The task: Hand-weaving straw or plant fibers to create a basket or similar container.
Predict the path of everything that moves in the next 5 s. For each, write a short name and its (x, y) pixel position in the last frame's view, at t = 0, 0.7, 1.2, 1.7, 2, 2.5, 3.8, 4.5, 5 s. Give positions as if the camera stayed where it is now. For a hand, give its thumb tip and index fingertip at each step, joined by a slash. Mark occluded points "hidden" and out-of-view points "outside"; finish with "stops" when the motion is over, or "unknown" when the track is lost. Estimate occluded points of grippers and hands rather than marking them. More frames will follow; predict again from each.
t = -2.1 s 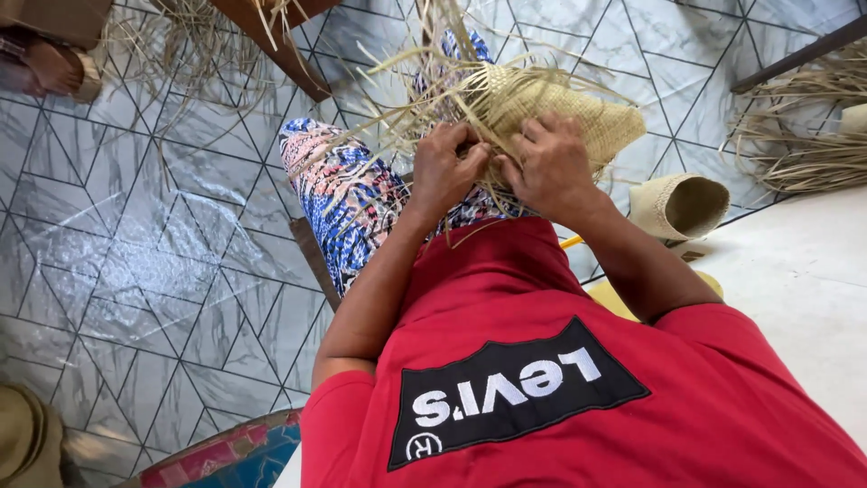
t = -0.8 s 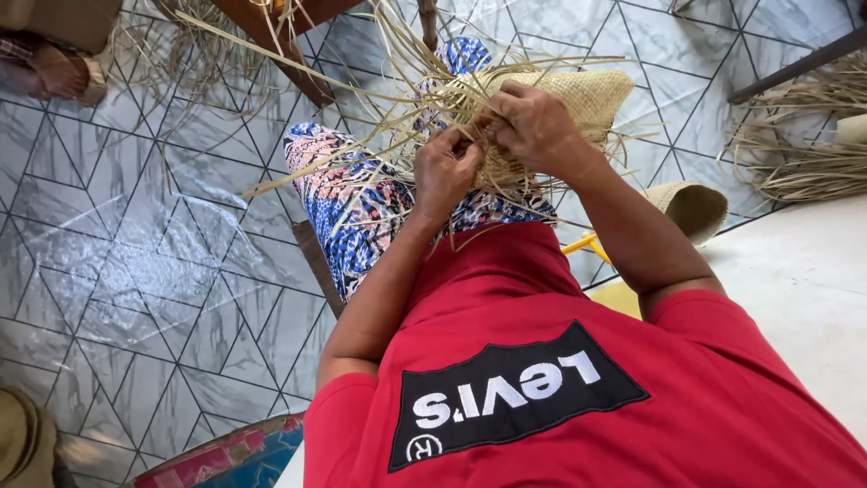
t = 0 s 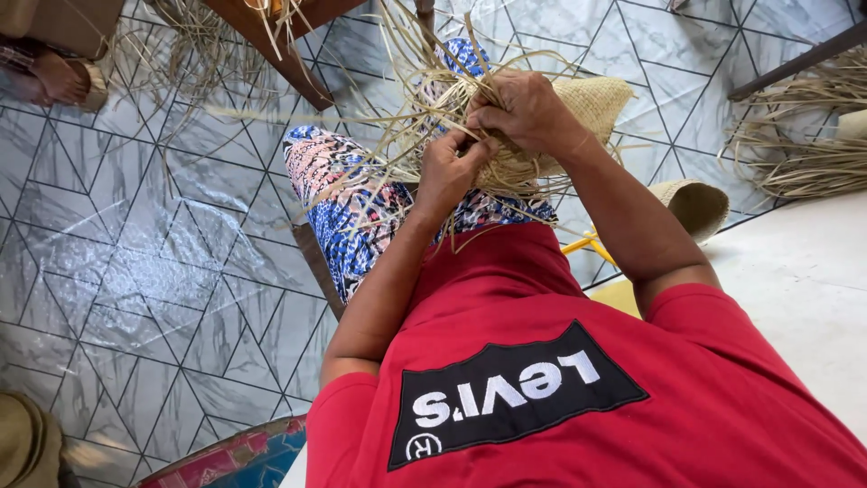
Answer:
partly woven straw basket with loose strands: (535, 122) (530, 120) (538, 122) (540, 124) (543, 124) (538, 122) (536, 122) (543, 131) (542, 145)
left hand: (493, 145)/(474, 161) (472, 130)/(476, 134) (487, 135)/(487, 136) (492, 130)/(493, 131) (491, 135)/(492, 134) (500, 147)/(494, 148) (489, 138)/(486, 139) (492, 153)/(489, 156) (492, 153)/(486, 156)
right hand: (470, 116)/(480, 117) (492, 144)/(505, 144) (505, 136)/(512, 130) (510, 135)/(517, 142) (505, 156)/(523, 147) (512, 136)/(520, 157) (494, 182)/(499, 177) (559, 311)/(536, 296) (487, 193)/(501, 128)

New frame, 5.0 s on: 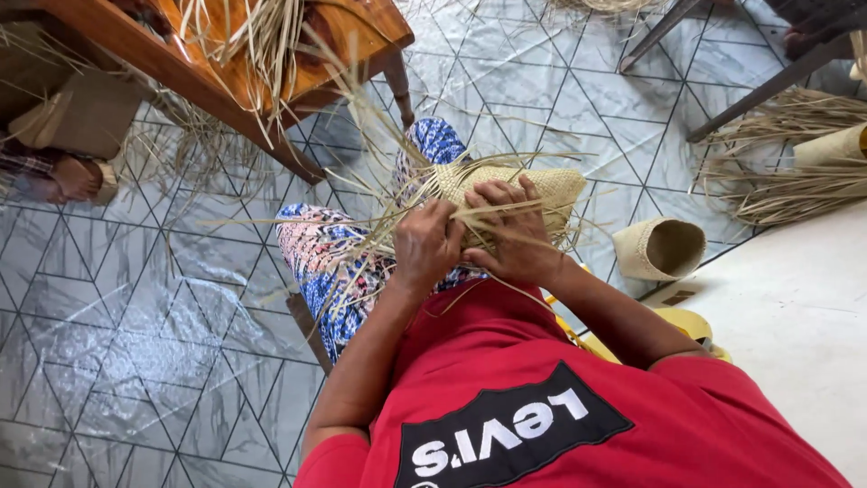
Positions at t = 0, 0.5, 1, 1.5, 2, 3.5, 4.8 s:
partly woven straw basket with loose strands: (504, 206) (496, 207) (496, 203) (489, 203) (472, 190) (572, 67) (494, 175)
left hand: (460, 216)/(455, 219) (347, 163)/(343, 152) (443, 217)/(439, 212) (422, 255)/(417, 227) (286, 240)/(263, 231) (368, 264)/(355, 255) (444, 305)/(453, 299)
right hand: (459, 252)/(465, 194) (465, 249)/(474, 195) (460, 262)/(470, 207) (484, 226)/(500, 213) (484, 182)/(490, 183) (633, 50)/(614, 43) (476, 221)/(486, 193)

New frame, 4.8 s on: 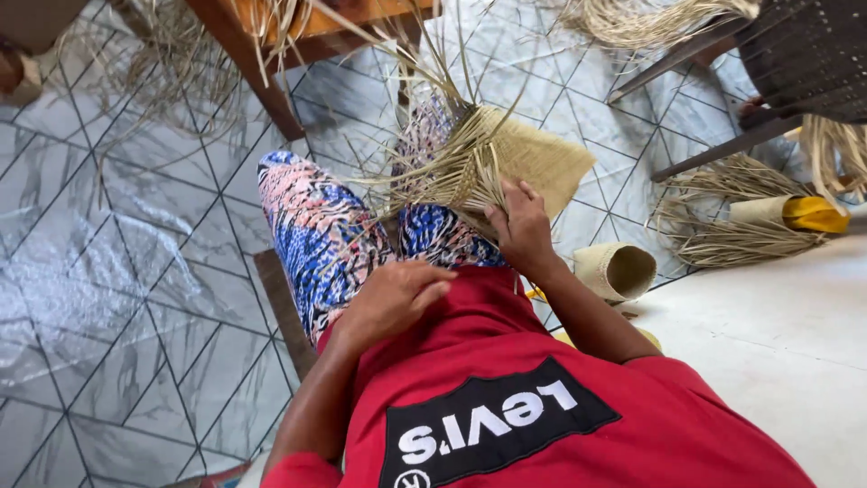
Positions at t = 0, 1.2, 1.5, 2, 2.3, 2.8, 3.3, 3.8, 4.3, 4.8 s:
partly woven straw basket with loose strands: (512, 165) (500, 189) (496, 187) (497, 187) (506, 193) (506, 193) (508, 193) (506, 190) stops
left hand: (448, 285)/(456, 281) (467, 189)/(448, 193) (470, 195)/(447, 204) (446, 163)/(437, 205) (469, 181)/(445, 212) (350, 153)/(369, 157) (285, 212)/(279, 201) (204, 281)/(179, 258) (480, 309)/(490, 302) (502, 326)/(510, 318)
right hand: (486, 208)/(499, 182) (465, 260)/(471, 223) (493, 210)/(502, 200) (459, 211)/(474, 209) (456, 219)/(479, 211) (462, 219)/(479, 219) (477, 205)/(491, 212) (474, 202)/(491, 211) (473, 200)/(494, 208) (467, 203)/(483, 207)

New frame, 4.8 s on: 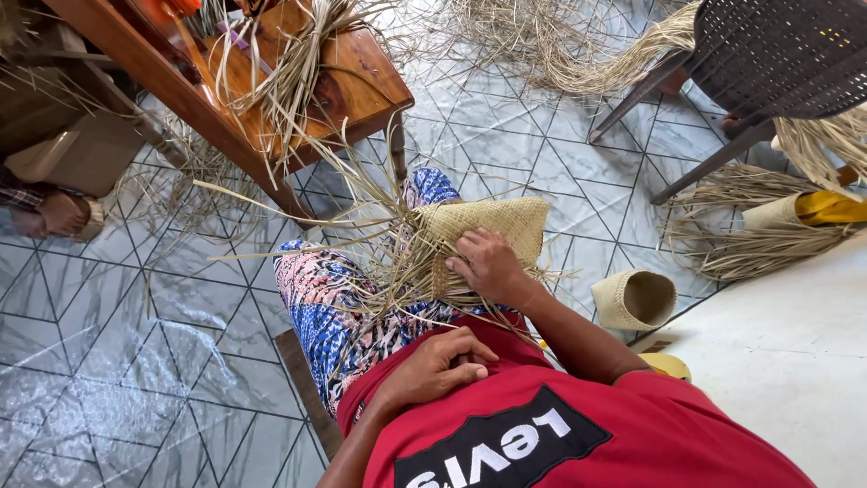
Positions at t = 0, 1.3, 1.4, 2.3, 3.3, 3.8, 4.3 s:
partly woven straw basket with loose strands: (477, 241) (474, 246) (475, 245) (468, 247) (462, 258) (449, 260) (453, 260)
left hand: (487, 369)/(496, 361) (411, 268)/(408, 260) (412, 266)/(409, 262) (396, 254)/(383, 259) (412, 260)/(417, 255) (392, 243)/(387, 217) (326, 177)/(312, 153)
right hand: (448, 260)/(464, 261) (446, 268)/(461, 264) (448, 269)/(463, 264) (443, 280)/(435, 250) (412, 243)/(399, 233) (398, 249)/(391, 220) (413, 203)/(418, 198)

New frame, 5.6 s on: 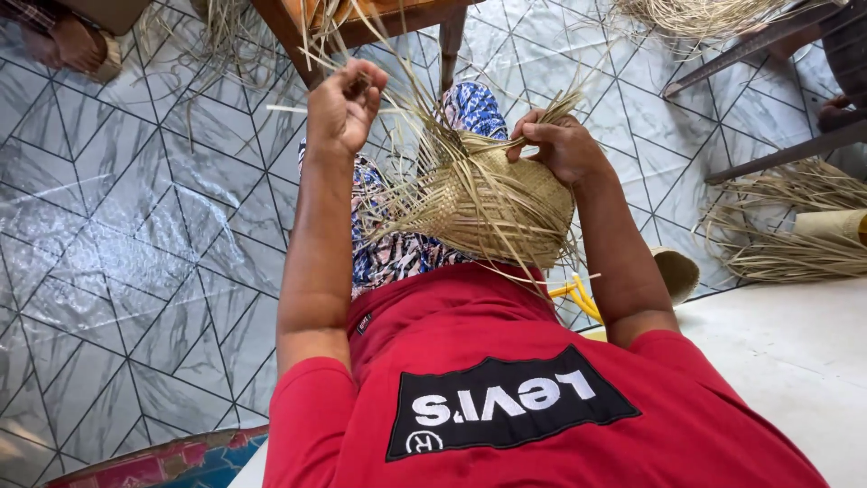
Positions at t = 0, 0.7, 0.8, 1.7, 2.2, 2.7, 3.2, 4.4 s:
partly woven straw basket with loose strands: (499, 201) (506, 202) (507, 203) (512, 208) (515, 206) (530, 200) (538, 205) (519, 219)
left hand: (351, 69)/(359, 72) (477, 147)/(456, 173) (471, 151)/(451, 167) (478, 165)/(470, 186) (494, 164)/(472, 192) (503, 147)/(483, 187) (500, 193)/(486, 198) (460, 222)/(467, 212)
right hand: (523, 130)/(513, 133) (523, 125)/(518, 122) (528, 129)/(523, 121) (526, 121)/(528, 145) (502, 157)/(508, 171) (500, 198)/(513, 206) (427, 269)/(408, 267) (502, 203)/(502, 161)

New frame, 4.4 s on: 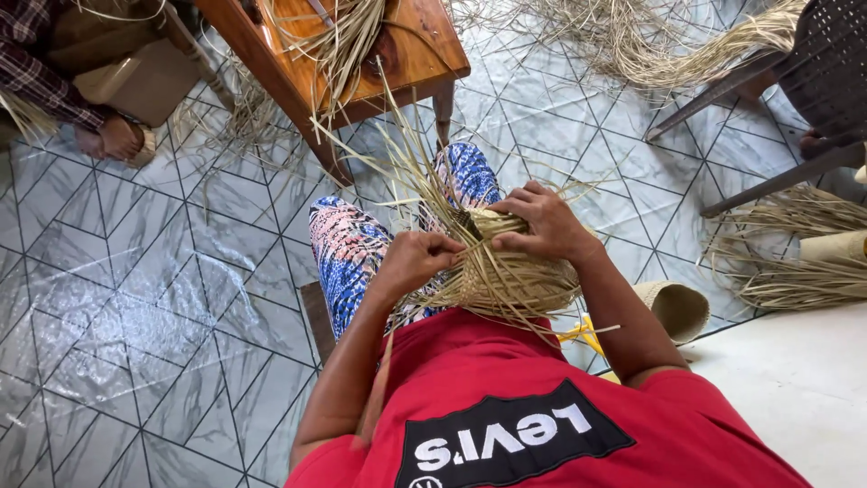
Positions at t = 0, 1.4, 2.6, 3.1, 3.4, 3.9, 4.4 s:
partly woven straw basket with loose strands: (508, 258) (512, 227) (500, 238) (511, 231) (507, 235) stops
left hand: (454, 264)/(461, 254) (457, 217)/(447, 207) (455, 232)/(459, 232) (457, 223)/(460, 219) (457, 215)/(458, 212) (462, 223)/(459, 222) (454, 224)/(458, 223)
right hand: (491, 244)/(488, 207) (510, 217)/(496, 180) (486, 218)/(473, 210) (467, 210)/(476, 202) (462, 208)/(467, 199) (462, 203)/(471, 206) (478, 199)/(485, 179)

